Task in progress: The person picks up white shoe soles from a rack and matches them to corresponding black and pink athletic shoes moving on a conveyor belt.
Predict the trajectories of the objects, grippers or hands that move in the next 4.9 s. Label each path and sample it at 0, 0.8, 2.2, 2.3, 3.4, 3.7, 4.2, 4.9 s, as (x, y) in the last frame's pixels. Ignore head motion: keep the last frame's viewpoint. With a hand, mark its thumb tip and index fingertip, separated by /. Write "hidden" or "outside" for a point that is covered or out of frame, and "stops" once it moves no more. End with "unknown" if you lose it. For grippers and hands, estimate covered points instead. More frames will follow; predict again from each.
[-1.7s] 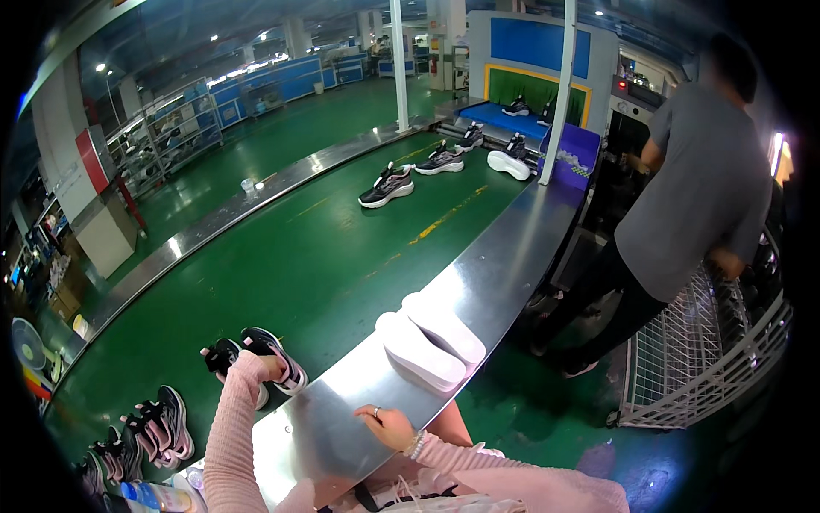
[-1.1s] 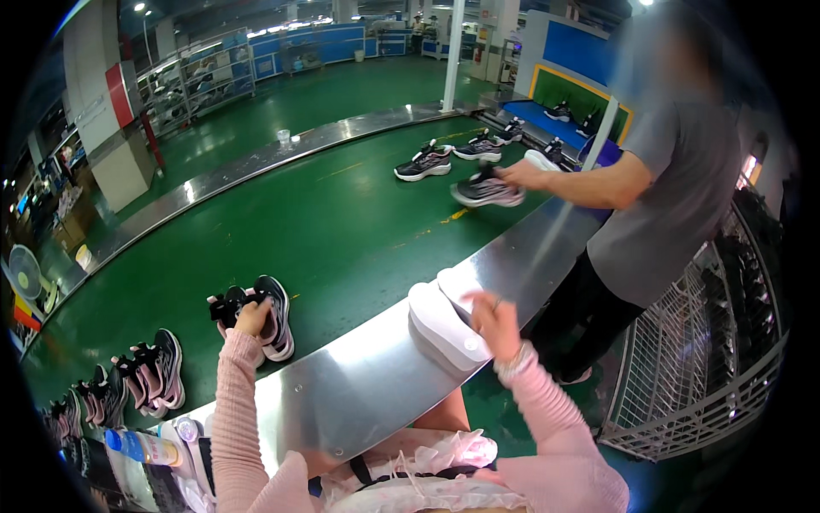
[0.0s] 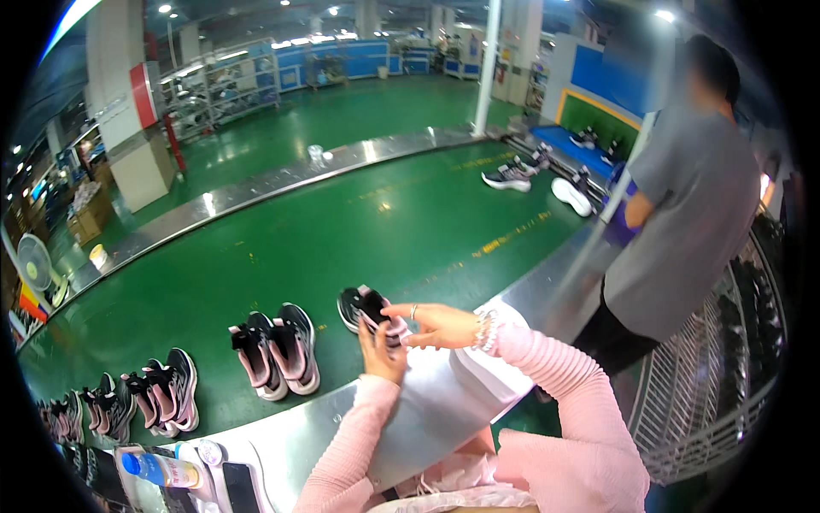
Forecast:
black and pink sneaker: (369, 317) (376, 318) (359, 312) (360, 310) (386, 320) (371, 316) stops
black and pink sneaker: (461, 188) (461, 188) (461, 188) (461, 188) (461, 188) (461, 188) (461, 188) (496, 233)
left hand: (401, 344)/(388, 326) (357, 288)/(354, 296) (346, 313)/(350, 302) (347, 313)/(352, 303) (378, 318)/(373, 316) (372, 314)/(362, 310) (372, 322)/(363, 328) (382, 331)/(371, 338)
right hand: (412, 342)/(395, 313) (496, 354)/(496, 332) (347, 324)/(352, 321) (347, 323)/(352, 320) (463, 399)/(453, 396) (465, 397)/(456, 391) (474, 395)/(465, 390) (518, 243)/(519, 231)

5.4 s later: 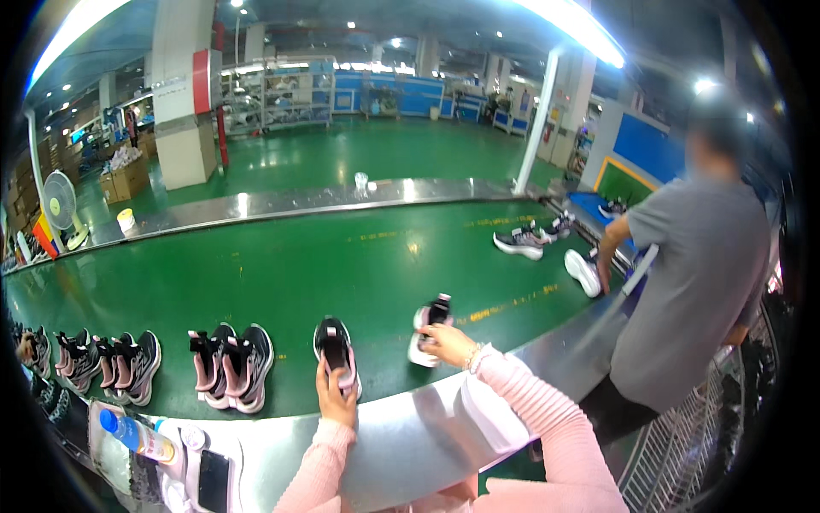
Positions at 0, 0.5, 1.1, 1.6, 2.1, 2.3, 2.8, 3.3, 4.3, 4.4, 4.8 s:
black and pink sneaker: (432, 330) (398, 352) (392, 353) (390, 354) (387, 337) (363, 336) (374, 340) (398, 360) (367, 358) (368, 352) (384, 353)
white insole: hidden (524, 378) (490, 350) hidden hidden hidden hidden hidden hidden hidden hidden
left hand: (354, 387)/(343, 373) (389, 381)/(392, 362) (385, 331)/(375, 320) (371, 323)/(363, 327) (381, 331)/(371, 335) (357, 331)/(348, 337) (362, 336)/(350, 341) (378, 356)/(376, 342) (355, 365)/(351, 359) (352, 367)/(349, 360) (375, 357)/(369, 350)
right hand: (427, 349)/(421, 331) (529, 391)/(541, 364) (505, 374)/(503, 367) (374, 341)/(387, 344) (369, 352)/(372, 349) (348, 360)/(350, 357) (346, 348)/(344, 336) (438, 419)/(429, 410) (463, 438)/(459, 432) (464, 438)/(460, 432) (537, 418)/(528, 410)

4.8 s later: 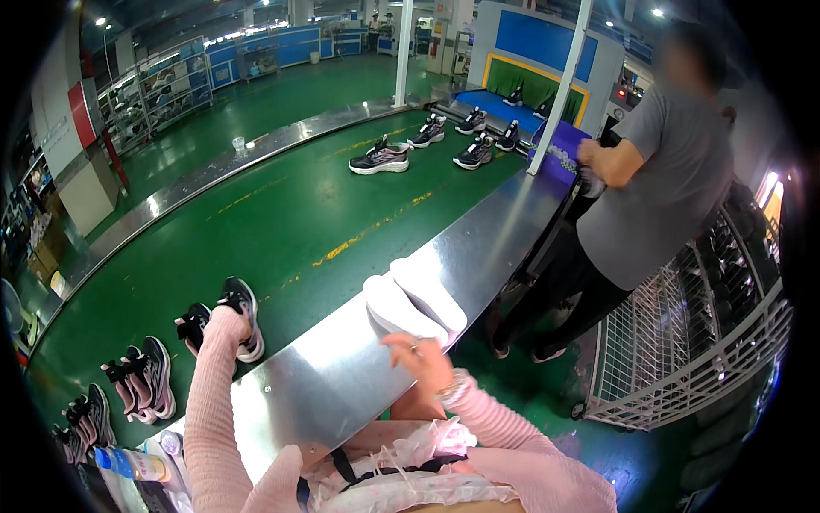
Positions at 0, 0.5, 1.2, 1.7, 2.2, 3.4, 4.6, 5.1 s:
black and pink sneaker: (242, 318) (231, 327) (217, 329) stops
black and pink sneaker: hidden (369, 206) (307, 266) (288, 294) (288, 291) (273, 282) (275, 301) (285, 297)
white insole: hidden hidden hidden (397, 299) (320, 284) hidden hidden hidden
left hand: (244, 324)/(240, 319) (225, 320)/(221, 320) (315, 318)/(293, 294) (289, 298)/(266, 288) (264, 266)/(265, 278) (266, 281)/(265, 272) (270, 320)/(268, 318) (262, 279)/(269, 278)
right hand: (397, 350)/(386, 343) (417, 222)/(411, 221) (317, 282)/(304, 272) (415, 331)/(408, 294) (342, 296)/(341, 295) (273, 303)/(275, 297) (374, 351)/(367, 353) (386, 347)/(377, 350)

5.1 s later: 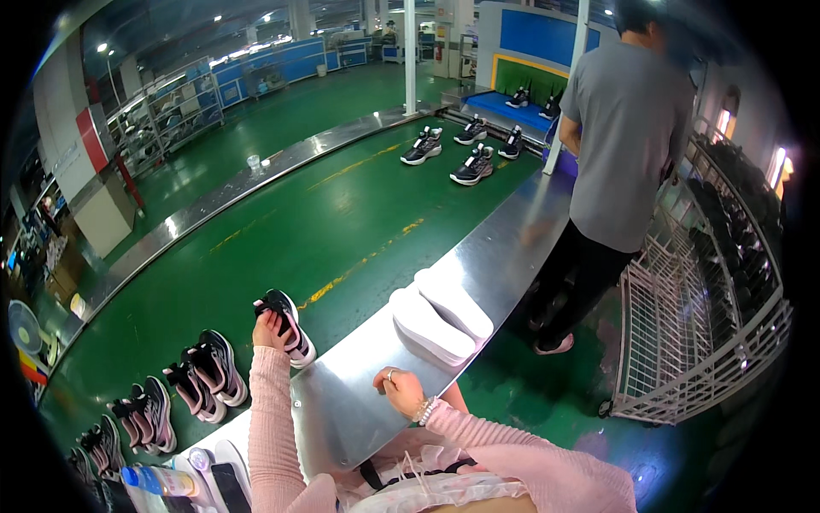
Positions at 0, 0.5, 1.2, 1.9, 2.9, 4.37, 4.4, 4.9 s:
black and pink sneaker: hidden hidden hidden hidden (401, 199) (323, 303) (323, 303) (306, 295)
left hand: (263, 310)/(271, 307) (264, 311)/(269, 309) outside (144, 495)/(131, 493) (302, 350)/(283, 339) (301, 294)/(291, 283) (302, 295)/(291, 284) (295, 307)/(288, 293)
right hand: (386, 383)/(378, 385) (395, 379)/(384, 382) (400, 373)/(390, 378) (407, 366)/(395, 369) (411, 217)/(404, 200) (357, 298)/(353, 301) (349, 300)/(345, 302) (305, 315)/(309, 314)

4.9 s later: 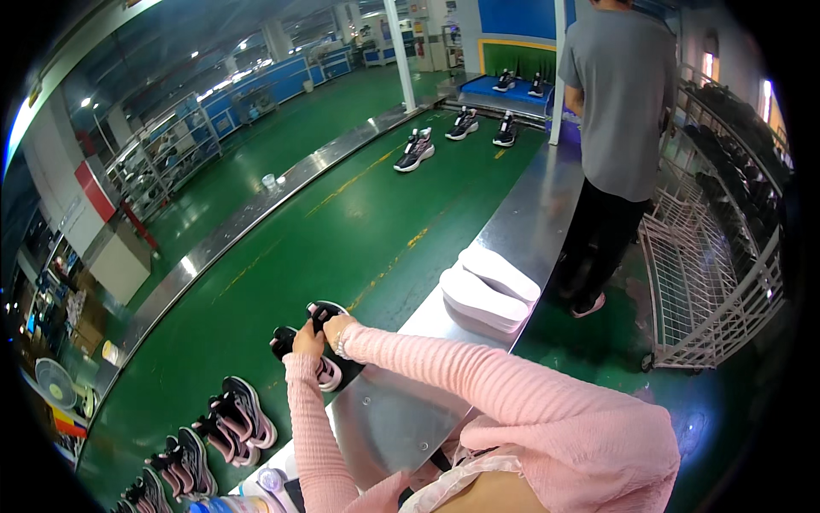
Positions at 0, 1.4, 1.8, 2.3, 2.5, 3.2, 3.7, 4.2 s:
black and pink sneaker: (331, 319) (342, 335) (345, 336) (327, 345) (320, 353) (314, 356) stops
black and pink sneaker: (467, 163) (467, 163) (467, 163) (467, 163) (467, 163) (467, 163) (467, 163) (436, 214)
left hand: (321, 332)/(313, 319) (347, 345)/(338, 340) (338, 356)/(332, 351) (322, 372)/(317, 368) (311, 372)/(306, 366) (339, 331)/(311, 309) (398, 335)/(385, 331) (402, 335)/(386, 329)
right hand: (332, 339)/(336, 337) (461, 358)/(451, 358) (466, 351)/(457, 349) (454, 358)/(445, 355) (457, 358)/(448, 355) (460, 355)/(452, 353) (459, 214)/(467, 203) (432, 232)/(438, 230)

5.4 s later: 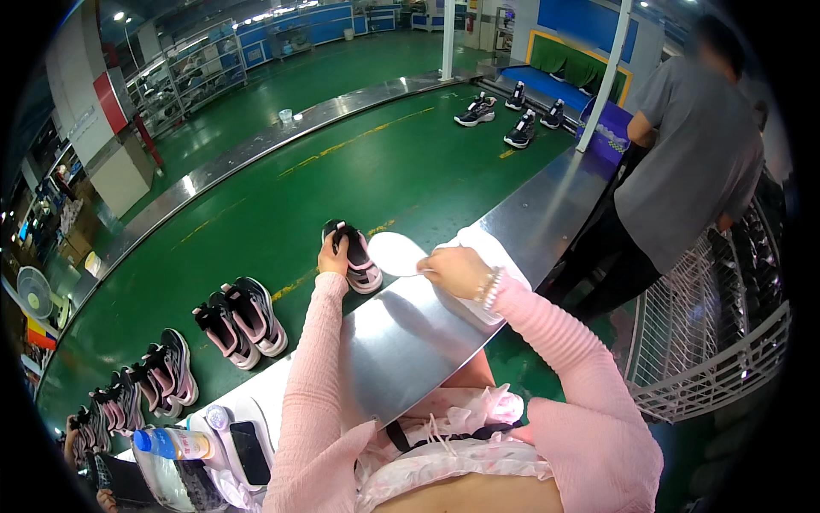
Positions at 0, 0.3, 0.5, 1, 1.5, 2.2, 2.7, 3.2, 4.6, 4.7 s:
black and pink sneaker: (352, 256) (354, 261) (345, 264) (338, 265) (328, 256) (353, 246) (344, 266) (314, 279) (349, 255) (349, 257)
white insole: (401, 255) (354, 256) (343, 257) hidden hidden hidden hidden hidden hidden hidden
left hand: (343, 236)/(335, 231) (335, 231)/(332, 242) (329, 240)/(323, 253) (324, 251)/(319, 253) (315, 262)/(315, 257) (324, 248)/(320, 239) (330, 238)/(338, 254) (313, 284)/(307, 278) (368, 290)/(354, 276) (367, 286)/(350, 272)
right hand: (429, 273)/(425, 270) (372, 262)/(376, 259) (356, 267)/(358, 263) (335, 268)/(344, 266) (318, 276)/(320, 264) (350, 276)/(344, 271) (441, 333)/(432, 329) (428, 338)/(420, 332) (472, 178)/(474, 177) (450, 188)/(452, 182)

